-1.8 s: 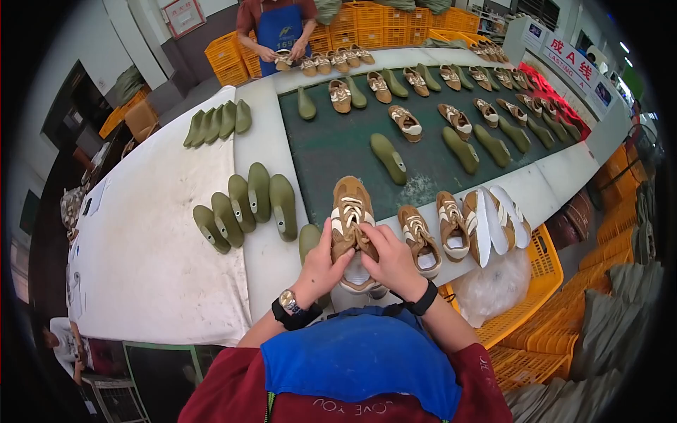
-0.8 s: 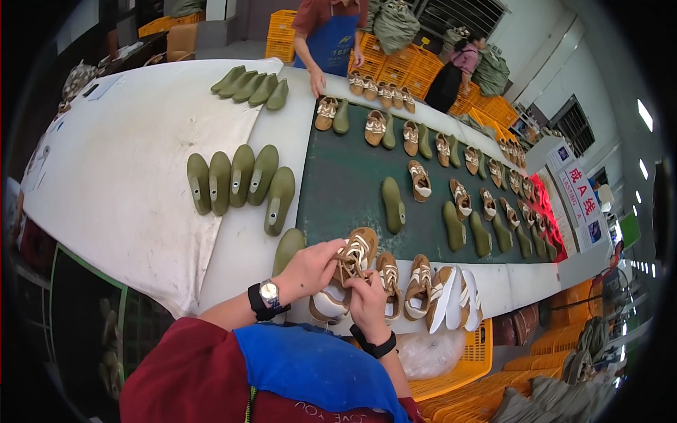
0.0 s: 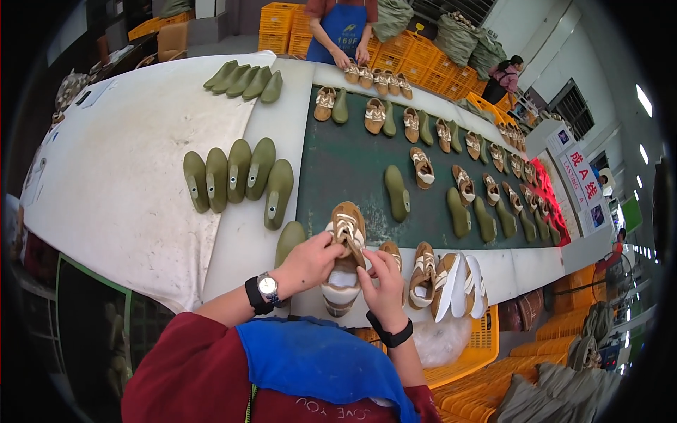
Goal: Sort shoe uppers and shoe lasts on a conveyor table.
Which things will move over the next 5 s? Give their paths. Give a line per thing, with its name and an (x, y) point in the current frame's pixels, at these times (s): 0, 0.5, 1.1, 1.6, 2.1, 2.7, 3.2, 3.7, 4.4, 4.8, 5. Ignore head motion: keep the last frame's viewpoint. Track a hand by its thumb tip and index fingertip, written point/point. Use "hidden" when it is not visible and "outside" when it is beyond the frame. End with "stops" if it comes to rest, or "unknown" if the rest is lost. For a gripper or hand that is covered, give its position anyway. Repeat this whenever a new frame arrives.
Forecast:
tan shoe upper with white stripes: (345, 254) (342, 231) (341, 220) (419, 224) (382, 166) (364, 160) (380, 174) (386, 175) stops
green shoe last: (278, 192) (278, 192) (278, 192) (278, 192) (278, 192) (278, 192) (278, 192) (278, 186) (345, 190) stops
left hand: (331, 258)/(342, 253) (331, 253)/(334, 233) (334, 235)/(337, 212) (261, 240)/(261, 228) (256, 284)/(238, 249) (256, 287)/(239, 251) (248, 283)/(231, 245) unknown
right hand: (360, 269)/(364, 255) (332, 289)/(345, 274) (347, 280)/(351, 267) (431, 229)/(440, 221) (389, 167)/(392, 165) (364, 167)/(369, 167) (373, 181)/(373, 182) (265, 198)/(268, 184) (356, 182)/(356, 174) (379, 140)/(383, 126) (384, 140)/(388, 130)

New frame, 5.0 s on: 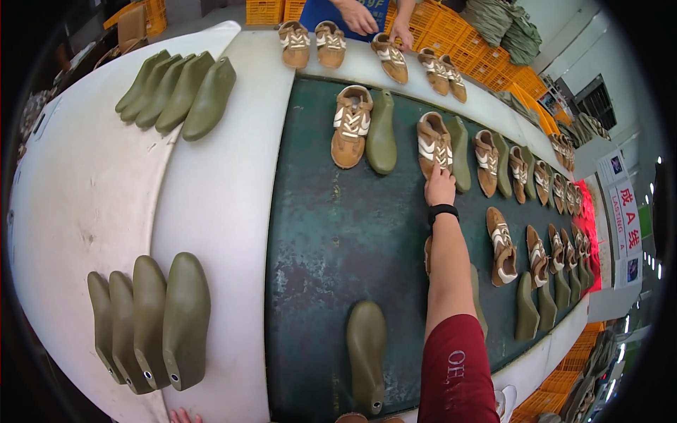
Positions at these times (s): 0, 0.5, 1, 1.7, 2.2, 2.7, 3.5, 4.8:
tan shoe upper with white stripes: (435, 146) (457, 211) hidden hidden hidden hidden outside outside
right hand: (429, 180)/(437, 163) (506, 231)/(483, 230) outside unknown

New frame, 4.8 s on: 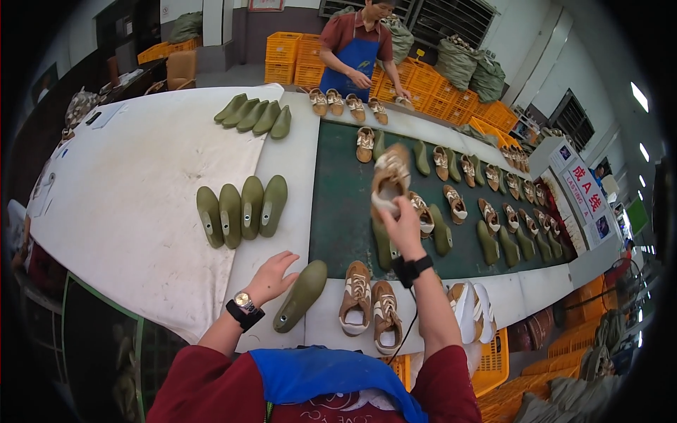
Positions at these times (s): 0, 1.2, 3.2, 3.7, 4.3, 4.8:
tan shoe upper with white stripes: (390, 182) (320, 263) (377, 210) stops
left hand: (297, 277)/(296, 258) (267, 244)/(277, 247) (250, 310)/(248, 268) (252, 309)/(248, 266) (248, 311)/(245, 269) (293, 322)/(289, 289)
right hand: (384, 211)/(392, 205) (336, 298)/(343, 284) unknown

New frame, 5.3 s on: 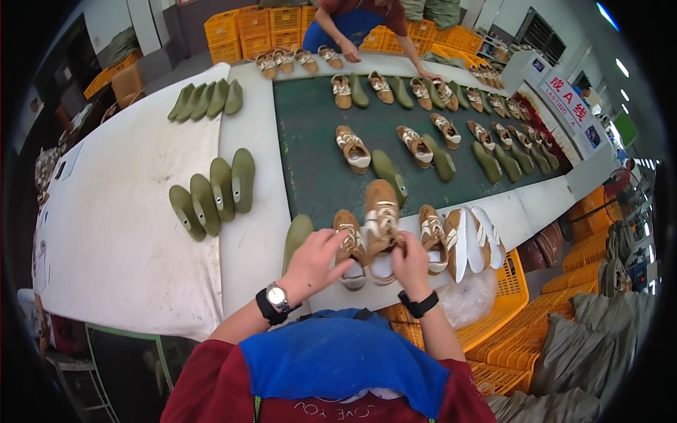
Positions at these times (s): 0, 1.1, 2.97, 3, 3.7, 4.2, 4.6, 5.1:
tan shoe upper with white stripes: (381, 227) (349, 246) (387, 219) (392, 220) (390, 224) (373, 195) (310, 140) (293, 143)
green shoe last: (243, 179) (243, 179) (241, 167) (242, 166) (319, 172) (336, 167) stops
left hand: (348, 261)/(347, 233) (342, 247)/(348, 231) (271, 192)/(267, 169) (260, 186)/(256, 165) (333, 196)/(328, 186) (299, 228)/(303, 201) (298, 298)/(295, 267) (300, 301)/(291, 275)
right hand: (399, 247)/(400, 233) (366, 256)/(353, 244) (383, 258)/(398, 250) (389, 258)/(407, 251) (386, 255)/(401, 247) (375, 230)/(384, 213) (320, 163)/(323, 152) (296, 166)/(293, 163)

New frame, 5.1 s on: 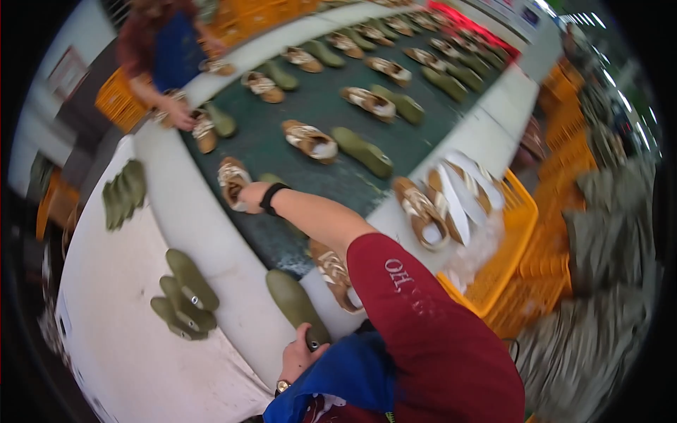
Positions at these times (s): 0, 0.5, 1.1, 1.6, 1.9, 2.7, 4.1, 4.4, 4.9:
tan shoe upper with white stripes: (236, 183) (274, 181) stops
tan shoe upper with white stripes: (421, 213) (421, 213) (442, 218) (354, 272) (360, 284) (351, 307) (331, 305) (325, 306) (322, 315)
left hand: (328, 347)/(306, 327) (322, 340)/(305, 317) (328, 339)/(319, 311) (367, 302)/(328, 274) (361, 314)/(326, 290) (339, 324)/(333, 309) (318, 326)/(317, 322) (309, 326)/(304, 313) (299, 325)/(292, 311)
right hand: (251, 208)/(247, 204) (428, 192)/(419, 175) (449, 252)/(447, 250) (399, 327)/(394, 311) (394, 297)/(384, 278) (368, 322)/(356, 325) outside (357, 309)/(339, 283) (352, 317)/(328, 298)

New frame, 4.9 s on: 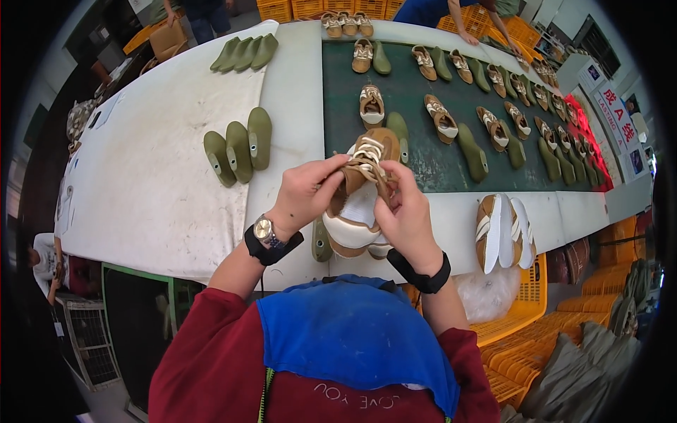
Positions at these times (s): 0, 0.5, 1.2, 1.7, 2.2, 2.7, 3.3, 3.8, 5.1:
green shoe last: (322, 241) (322, 241) (322, 241) (322, 241) (322, 241) (322, 241) (322, 241) (322, 241) (345, 136)
tan shoe upper with white stripes: (363, 188) (370, 176) (426, 200) stops
tan shoe upper with white stripes: (488, 233) (488, 233) (488, 233) (486, 224) (399, 234) (377, 200) (385, 202) (386, 210) (457, 235)
left hand: (342, 181)/(351, 160) (351, 179)/(356, 162) (323, 243)/(323, 211) (318, 234)/(319, 204) (386, 250)/(402, 203) (368, 207)/(369, 195) (369, 210)/(380, 184) (362, 238)/(379, 215) (347, 161)/(344, 146)
right hand: (384, 202)/(383, 166) (360, 247)/(367, 222) (428, 257)/(431, 244) (500, 244)/(514, 232) (440, 187)/(440, 179) (395, 220)/(386, 201) (399, 219)/(386, 211) (413, 215)/(412, 196) (443, 269)/(459, 251)

